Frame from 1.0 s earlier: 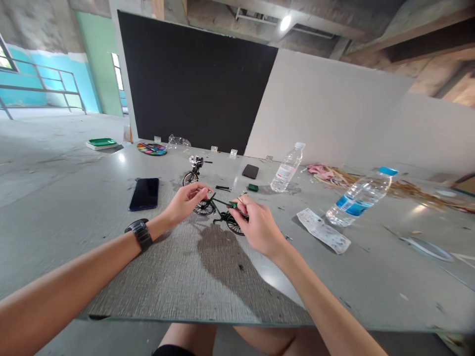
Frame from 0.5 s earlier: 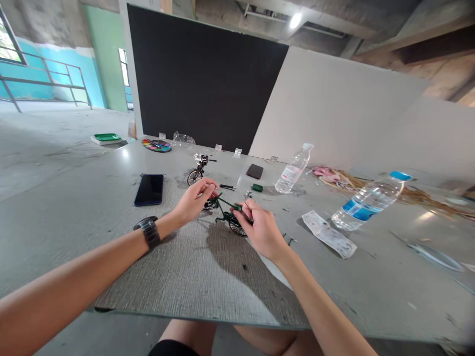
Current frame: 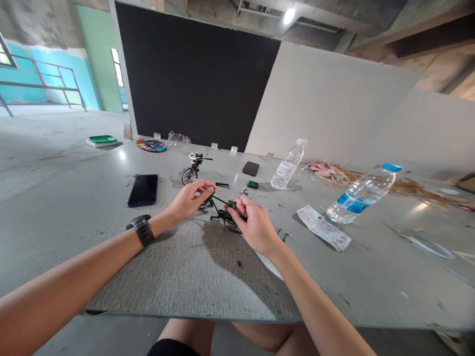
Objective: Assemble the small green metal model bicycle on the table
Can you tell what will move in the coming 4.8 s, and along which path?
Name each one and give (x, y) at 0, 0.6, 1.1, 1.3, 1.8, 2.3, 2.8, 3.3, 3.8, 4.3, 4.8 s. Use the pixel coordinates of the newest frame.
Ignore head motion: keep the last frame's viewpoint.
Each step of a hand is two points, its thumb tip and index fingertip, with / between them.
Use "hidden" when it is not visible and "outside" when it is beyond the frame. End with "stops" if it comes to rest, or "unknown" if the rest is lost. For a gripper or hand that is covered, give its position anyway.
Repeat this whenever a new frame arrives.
small green model bicycle: (221, 210) (220, 209) (219, 210) (219, 210) (220, 211) (214, 216) (206, 216) (194, 219) (190, 216) (183, 215) (185, 217)
small black screwdriver: (239, 208) (239, 210) (238, 211) (238, 210) (239, 210) (226, 209) (228, 190) (227, 196) (226, 198) (221, 200) (222, 202)
left hand: (215, 189)/(217, 192) (214, 189)/(216, 192) (214, 191)/(213, 195) (215, 190)/(215, 194) (214, 194)/(213, 195) (211, 191)/(211, 193) (207, 187)/(209, 191) (211, 194)/(213, 196) (210, 193)/(211, 197) (206, 192)/(207, 196) (210, 195)/(211, 200)
right hand: (231, 207)/(245, 214) (230, 207)/(245, 214) (229, 208)/(245, 214) (229, 207)/(245, 213) (232, 207)/(246, 213) (218, 216)/(236, 222) (213, 195)/(228, 199) (203, 202)/(223, 203) (212, 207)/(224, 208) (205, 212)/(221, 209) (205, 212)/(218, 209)

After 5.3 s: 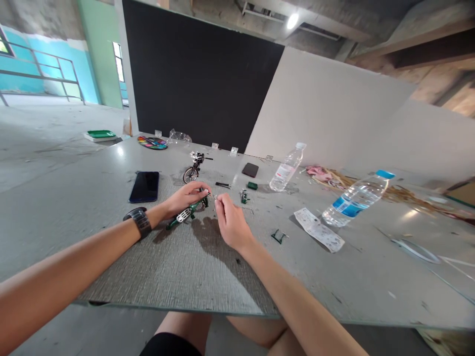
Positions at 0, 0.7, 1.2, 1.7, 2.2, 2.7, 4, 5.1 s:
left hand: (212, 192)/(211, 194) (210, 187)/(209, 192) (211, 187)/(209, 191) (210, 186)/(209, 190) (207, 182)/(207, 187) stops
right hand: (217, 201)/(216, 207) (216, 202)/(213, 208) (214, 201)/(214, 203) (212, 196)/(209, 206) (206, 189)/(209, 201) (211, 197)/(210, 200) (210, 192)/(212, 195) (213, 196)/(207, 188)

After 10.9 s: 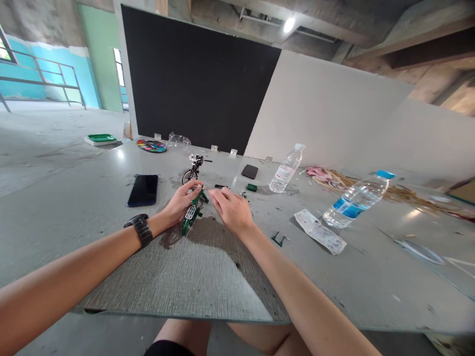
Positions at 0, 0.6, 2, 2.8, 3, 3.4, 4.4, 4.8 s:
small green model bicycle: (192, 212) (191, 210) (191, 211) (192, 210) (192, 213) (193, 212) (208, 196) (216, 198)
small black screwdriver: (210, 194) hidden (209, 195) (211, 197) (207, 198) (215, 196) (230, 200) (248, 193)
left hand: (206, 186)/(204, 188) (206, 186)/(205, 188) (206, 187)/(204, 187) (207, 185)/(206, 187) (208, 186)/(206, 188) (209, 186)/(206, 188) (198, 177)/(198, 179) (205, 183)/(206, 187)

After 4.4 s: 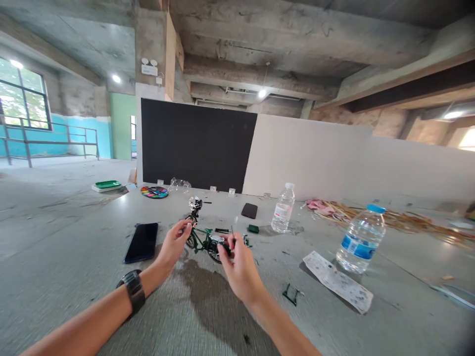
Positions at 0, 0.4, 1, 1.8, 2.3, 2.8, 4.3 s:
small green model bicycle: (206, 244) (213, 246) (210, 248) (211, 247) (214, 255) (212, 250) (213, 255)
small black screwdriver: (228, 247) (245, 238) (244, 238) (245, 238) (247, 235) (242, 238) hidden
left hand: (195, 224)/(195, 225) (202, 231)/(203, 233) (201, 229)/(203, 231) (202, 231)/(201, 233) (201, 235)/(201, 238) stops
right hand: (221, 247)/(227, 251) (235, 236)/(243, 244) (234, 236)/(243, 244) (235, 236)/(243, 244) (235, 242)/(248, 245) (231, 246)/(245, 249) (215, 236)/(213, 238)

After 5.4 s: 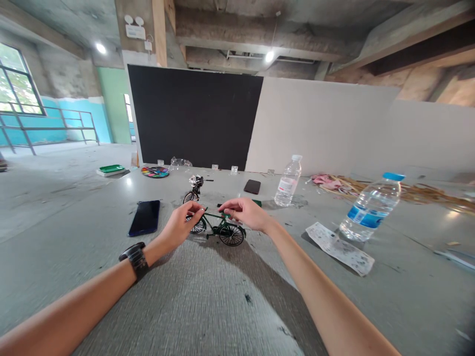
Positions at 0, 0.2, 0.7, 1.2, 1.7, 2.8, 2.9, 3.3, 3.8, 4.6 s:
small green model bicycle: (215, 228) (215, 229) (215, 228) (218, 250) (211, 219) (213, 225) stops
left hand: (203, 210)/(203, 212) (203, 210)/(203, 212) (203, 210)/(203, 213) (209, 222)/(209, 225) (198, 210)/(198, 210) stops
right hand: (223, 211)/(217, 213) (223, 211)/(218, 212) (222, 210)/(218, 212) (218, 218)/(219, 221) (224, 203)/(223, 203) (218, 207)/(216, 209) stops

